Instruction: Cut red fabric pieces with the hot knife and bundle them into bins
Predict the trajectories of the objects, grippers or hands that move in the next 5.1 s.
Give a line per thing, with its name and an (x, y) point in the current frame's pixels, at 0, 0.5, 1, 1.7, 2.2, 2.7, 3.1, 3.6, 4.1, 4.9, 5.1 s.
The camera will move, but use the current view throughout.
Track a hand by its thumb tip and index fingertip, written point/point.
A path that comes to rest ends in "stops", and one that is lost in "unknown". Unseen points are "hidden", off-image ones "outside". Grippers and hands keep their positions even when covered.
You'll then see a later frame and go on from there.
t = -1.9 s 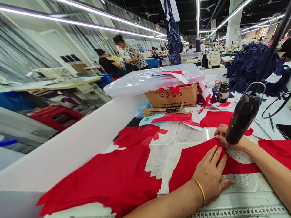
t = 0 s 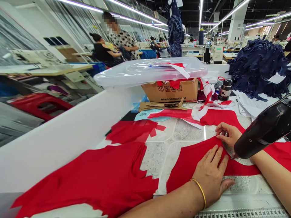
black hot knife: (264, 129) (264, 129) (264, 129) (267, 130) outside outside outside outside outside outside outside
left hand: (235, 182)/(227, 155) (235, 181)/(226, 156) (235, 182)/(227, 155) (238, 187)/(227, 154) outside/(260, 180) (250, 215)/(247, 169) (245, 211)/(245, 166) outside/(255, 172) outside/(262, 179) outside/(253, 174) (237, 197)/(233, 158)
right hand: (217, 136)/(216, 133) (219, 136)/(216, 132) (217, 134)/(217, 130) (247, 140)/(263, 120) (270, 139)/(280, 137) (281, 142)/(288, 138) (281, 142)/(287, 136) (280, 141)/(286, 133) (281, 141)/(287, 132) (280, 141)/(288, 134) unknown

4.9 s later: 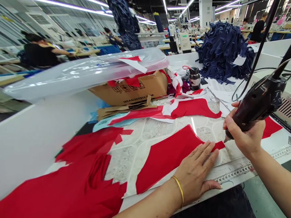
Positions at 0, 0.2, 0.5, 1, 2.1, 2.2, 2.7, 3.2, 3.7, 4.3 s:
black hot knife: (255, 105) (234, 100) (208, 93) (200, 90) (204, 93) (205, 94) (186, 122) (181, 130) (184, 131) (152, 130)
red fabric piece: (172, 154) (172, 154) (172, 154) (172, 154) (172, 154) (172, 154) (172, 154) (173, 156) (173, 150) (165, 153)
left hand: (221, 193)/(217, 152) (202, 175)/(200, 143) (197, 163)/(192, 136) (198, 163)/(192, 137) (200, 184)/(192, 148) (200, 198)/(190, 156) (190, 204)/(175, 163) (148, 161)/(144, 156) (158, 170)/(156, 160) (176, 205)/(161, 166)

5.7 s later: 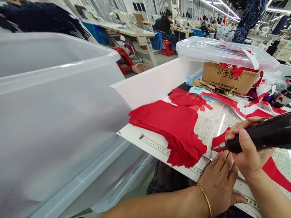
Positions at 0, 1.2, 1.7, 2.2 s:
black hot knife: (261, 134) hidden hidden (275, 109)
red fabric piece: (223, 140) (249, 150) (247, 150) (247, 152)
left hand: (254, 211)/(238, 163) (248, 167)/(238, 139) (249, 170)/(238, 139) (253, 179)/(242, 148)

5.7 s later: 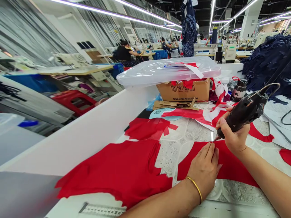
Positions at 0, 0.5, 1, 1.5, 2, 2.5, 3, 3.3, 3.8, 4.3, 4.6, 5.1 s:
black hot knife: hidden hidden (256, 111) (256, 110) (261, 121) (236, 140) (242, 149) (249, 146) (268, 151) (284, 158) (289, 157) outside
red fabric piece: (225, 162) (225, 162) (225, 162) (225, 162) (219, 166) (194, 173) (210, 157) (213, 157) (223, 156) (228, 153) stops
left hand: (221, 163)/(217, 149) (226, 167)/(222, 148) (229, 170)/(222, 149) (228, 168)/(222, 150) (207, 147)/(210, 147) (207, 152)/(202, 153) (207, 156)/(202, 155) (209, 158)/(202, 158) (220, 169)/(208, 164) (220, 167)/(227, 167) (217, 171)/(231, 172) (221, 174)/(234, 175)

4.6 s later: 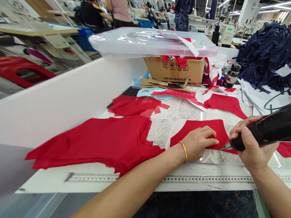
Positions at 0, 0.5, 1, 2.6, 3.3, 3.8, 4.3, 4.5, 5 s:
black hot knife: (264, 130) (278, 135) (287, 139) (282, 118) stops
red fabric piece: (215, 131) (215, 131) (215, 131) (196, 133) (125, 134) hidden hidden hidden hidden
red fabric piece: (224, 104) (224, 104) (224, 104) (224, 104) (224, 104) (224, 104) (224, 104) (242, 106) (255, 118)
left hand: (206, 143)/(217, 144) (209, 145)/(219, 146) (206, 141)/(218, 143) (165, 120)/(168, 119) (66, 136)/(75, 130) (160, 122)/(161, 123) (212, 107)/(211, 109) (213, 101)/(211, 104) (219, 115)/(220, 117)
right hand: (242, 127)/(250, 121) (259, 129)/(270, 121) (273, 132)/(283, 124) unknown

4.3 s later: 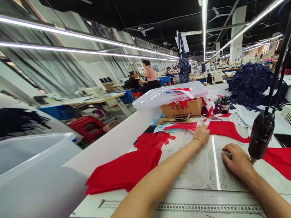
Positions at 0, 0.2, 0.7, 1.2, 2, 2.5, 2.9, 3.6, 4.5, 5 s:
red fabric piece: (224, 129) (225, 129) (218, 138) (206, 197) (213, 177) (213, 173) (212, 172) (209, 168) stops
sheer red mesh piece: (183, 126) (183, 126) (183, 126) (183, 126) (183, 126) (183, 126) (183, 126) (180, 126) (199, 192) (207, 214)
left hand: (209, 132)/(209, 134) (209, 127)/(209, 130) (208, 139)/(211, 141) (184, 175)/(179, 180) (191, 178)/(197, 167) (191, 174)/(196, 165) (191, 163)/(196, 160) (200, 131)/(201, 134) (218, 190)/(215, 203) (202, 203)/(196, 207)
right hand: (224, 152)/(222, 152) (225, 151)/(224, 151) (226, 148)/(224, 137) (225, 181)/(235, 185) (244, 159)/(243, 157) (251, 151)/(246, 150) (248, 157)/(241, 154) (247, 157)/(240, 154) (218, 211)/(213, 180) (243, 190)/(246, 197)

